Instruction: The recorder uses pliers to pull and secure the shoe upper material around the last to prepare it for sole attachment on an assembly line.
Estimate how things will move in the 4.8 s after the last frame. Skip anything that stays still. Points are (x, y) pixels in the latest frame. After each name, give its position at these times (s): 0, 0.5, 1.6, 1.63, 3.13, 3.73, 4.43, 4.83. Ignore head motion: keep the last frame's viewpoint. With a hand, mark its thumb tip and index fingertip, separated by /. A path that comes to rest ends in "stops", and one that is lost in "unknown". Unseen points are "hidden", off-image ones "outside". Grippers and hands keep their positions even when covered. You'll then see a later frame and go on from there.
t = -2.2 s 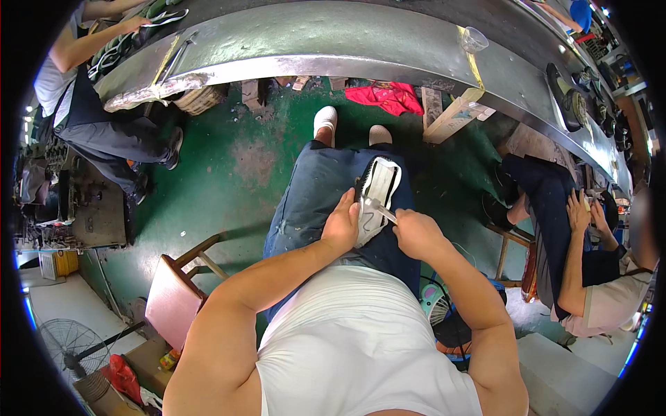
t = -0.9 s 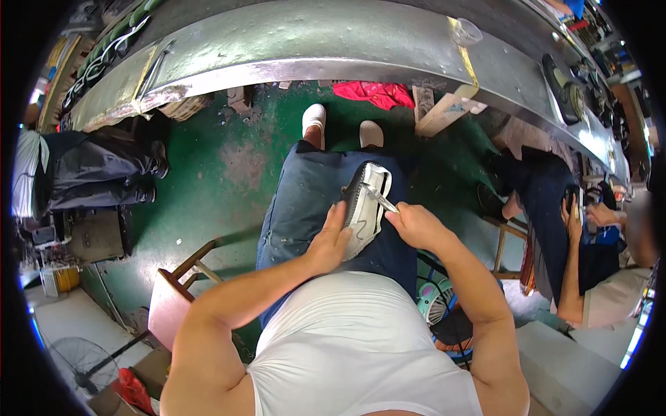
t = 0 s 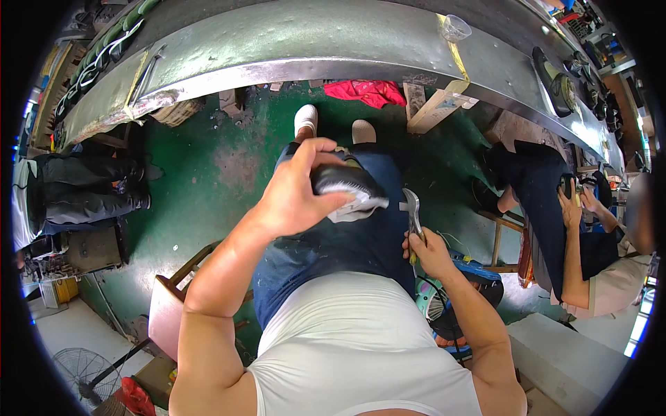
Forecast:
metal lasting pliers: (414, 220) (386, 225) (373, 201) (375, 204) (374, 201) (503, 76) (505, 75) (508, 89)
black and olive shoe on last: (348, 187) (365, 199) (355, 197) (356, 196) (359, 198) (354, 61) outside outside
left hand: (344, 196)/(334, 145) (351, 204)/(347, 200) (348, 196)/(337, 172) (349, 196)/(338, 171) (350, 226)/(338, 190) (321, 78)/(323, 61) outside outside
right hand: (410, 235)/(406, 239) (395, 249)/(395, 242) (375, 220)/(378, 216) (373, 220)/(374, 219) (377, 205)/(384, 210) (497, 84)/(507, 80) (504, 85)/(515, 81) (508, 98)/(519, 91)

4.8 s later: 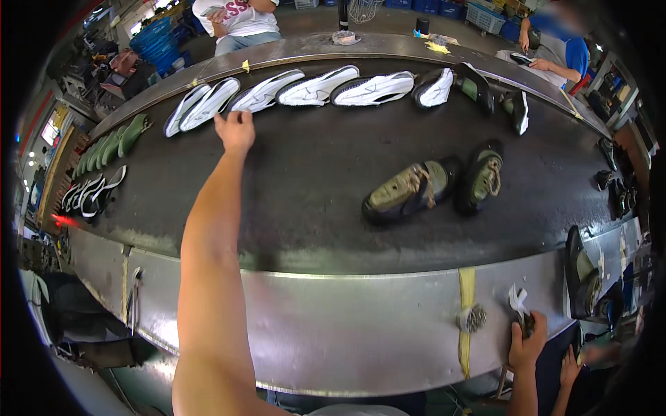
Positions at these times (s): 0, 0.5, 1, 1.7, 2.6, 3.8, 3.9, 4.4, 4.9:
metal lasting pliers: (521, 313) (522, 323) (510, 311) (505, 301) outside outside outside outside outside
black and olive shoe on last: (317, 86) (331, 87) (295, 141) (216, 317) outside outside outside outside outside
black and olive shoe on last: (265, 92) (303, 72) (268, 122) (165, 294) stops
left hand: (250, 111)/(242, 110) (305, 86)/(289, 88) (277, 156)/(252, 152) (242, 290)/(231, 253) outside/(317, 410) (322, 407)/(323, 392) (321, 405)/(322, 391) outside/(319, 403) outside
right hand: (518, 327)/(533, 314) (516, 331)/(530, 321) (507, 328)/(523, 316) (499, 320)/(517, 307) outside outside outside outside outside

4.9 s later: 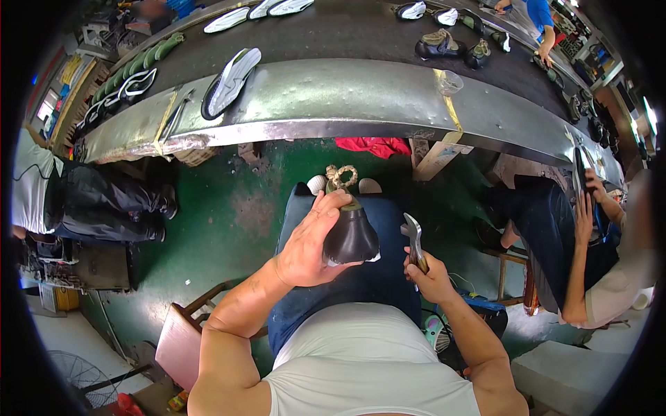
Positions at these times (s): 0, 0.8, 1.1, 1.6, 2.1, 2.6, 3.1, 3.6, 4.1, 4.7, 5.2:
metal lasting pliers: (415, 243) (389, 229) (401, 258) (371, 274) (386, 251) (389, 243) (401, 252) (406, 261) (394, 261) (381, 260) (402, 264)
black and olive shoe on last: (349, 227) (361, 250) (366, 247) (366, 249) (373, 244) (372, 244) (365, 241) (358, 257) (375, 256) (364, 250) (365, 251)
left hand: (359, 257)/(341, 203) (346, 262)/(354, 237) (352, 279)/(344, 242) (340, 246)/(344, 243) (358, 254)/(356, 234) (364, 270)/(367, 244) (346, 275)/(342, 234) (372, 239)/(361, 220) (367, 258)/(362, 261) (360, 245)/(352, 229) (363, 250)/(370, 231)
right hand: (407, 268)/(405, 251) (378, 253)/(390, 242) (406, 272)/(411, 265) (383, 286)/(387, 280) (399, 266)/(403, 259) (391, 252)/(400, 252) (396, 277)/(399, 276) (406, 284)/(404, 276) (403, 276)/(409, 273) (384, 276)/(389, 272) (402, 274)/(397, 278)

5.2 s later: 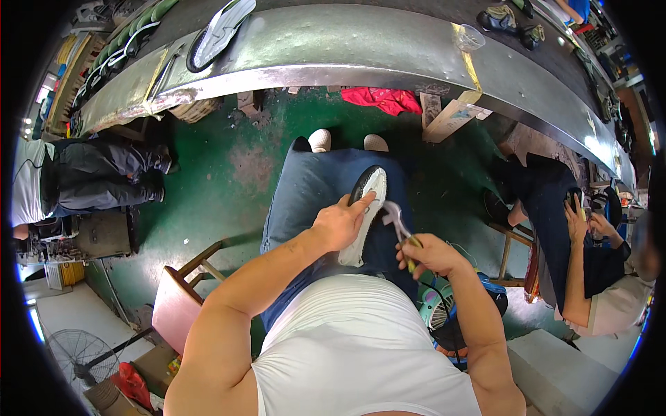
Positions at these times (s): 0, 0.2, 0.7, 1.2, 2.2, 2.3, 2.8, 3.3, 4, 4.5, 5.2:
metal lasting pliers: (402, 233) (399, 199) (396, 232) (371, 250) (402, 226) (401, 224) (406, 214) (400, 216) (378, 231) (378, 225) (380, 219)
black and olive shoe on last: (362, 215) (366, 215) (359, 217) (359, 217) (338, 116) (349, 10) outside outside stops
black and olive shoe on last: (220, 33) (220, 33) (220, 33) (220, 33) (220, 33) (220, 33) (220, 33) (221, 53) (332, 217) (337, 216) (340, 216)
left hand: (361, 214)/(370, 193) (365, 215)/(358, 186) (367, 216)/(361, 197) (367, 217)/(361, 199) (308, 149)/(315, 125) (313, 51)/(320, 48) outside (242, 14)/(243, 19) (339, 213)/(332, 168) (344, 201)/(341, 167) (348, 192)/(346, 165)
right hand: (401, 244)/(396, 248) (399, 212)/(393, 221) (398, 254)/(404, 254) (387, 263)/(391, 252) (402, 237)/(399, 244) (400, 236)/(397, 243) (406, 225)/(398, 234) (401, 224)/(394, 234) (381, 262)/(372, 253) (380, 250)/(371, 252) (386, 238)/(375, 239)

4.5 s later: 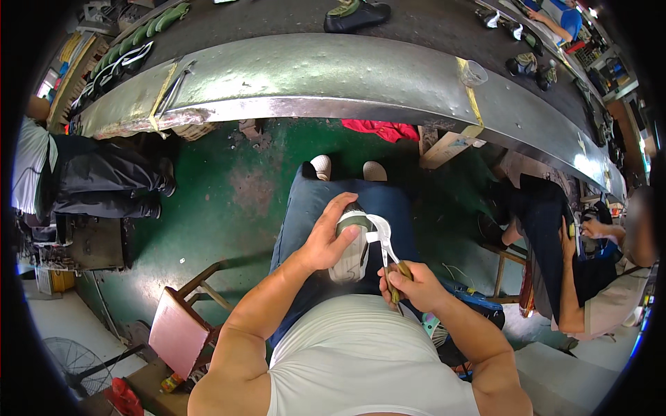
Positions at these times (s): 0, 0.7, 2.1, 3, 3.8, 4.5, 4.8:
metal lasting pliers: (388, 253) (390, 247) (381, 229) (377, 238) (376, 245) (430, 249) (409, 235)
black and olive shoe on last: (351, 244) (352, 244) (352, 242) (348, 244) (353, 245) (370, 239) (362, 243)
left hand: (357, 231)/(353, 198) (360, 222)/(358, 196) (353, 210)/(354, 193) (342, 209)/(348, 193) (355, 216)/(356, 200) (373, 276)/(381, 234) (373, 215)/(367, 196)
right hand: (391, 276)/(381, 278) (396, 264)/(385, 265) (381, 242)/(384, 253) (376, 254)/(371, 255) (383, 269)/(385, 259) (420, 271)/(415, 250) (401, 253)/(399, 248)

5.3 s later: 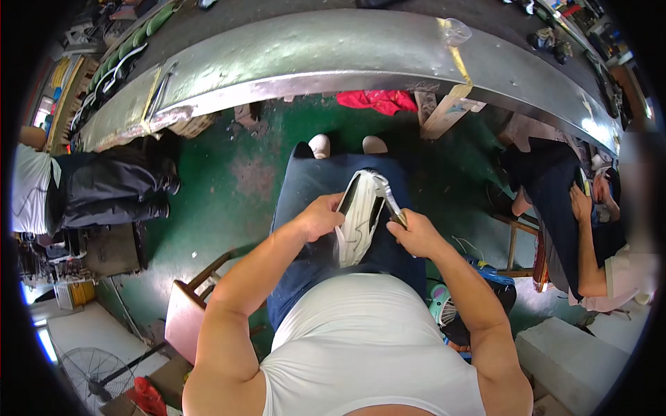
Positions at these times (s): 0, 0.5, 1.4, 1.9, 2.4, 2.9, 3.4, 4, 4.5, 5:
metal lasting pliers: (393, 207) (381, 226) (387, 214) (379, 193) (408, 210) (410, 221) (386, 224) (394, 225) (382, 217) (406, 199)
black and olive shoe on last: (359, 217) (367, 215) (370, 210) (365, 212) (364, 194) (359, 215) (373, 212) (372, 213) (366, 207) (368, 209)
left hand: (349, 219)/(360, 202) (356, 247)/(352, 208) (355, 219)/(355, 197) (354, 227)/(344, 204) (344, 231)/(335, 190) (375, 193)/(369, 176) (358, 221)/(356, 210) (370, 223)/(358, 191) (360, 214)/(350, 186) (364, 215)/(370, 189)
right hand: (391, 223)/(398, 228) (395, 237)/(388, 215) (395, 229)/(402, 223) (386, 207)/(398, 210) (407, 221)/(403, 230) (412, 242)/(411, 239) (401, 244)/(407, 235) (406, 242)/(406, 224) (379, 231)/(378, 235) (403, 212)/(401, 222)

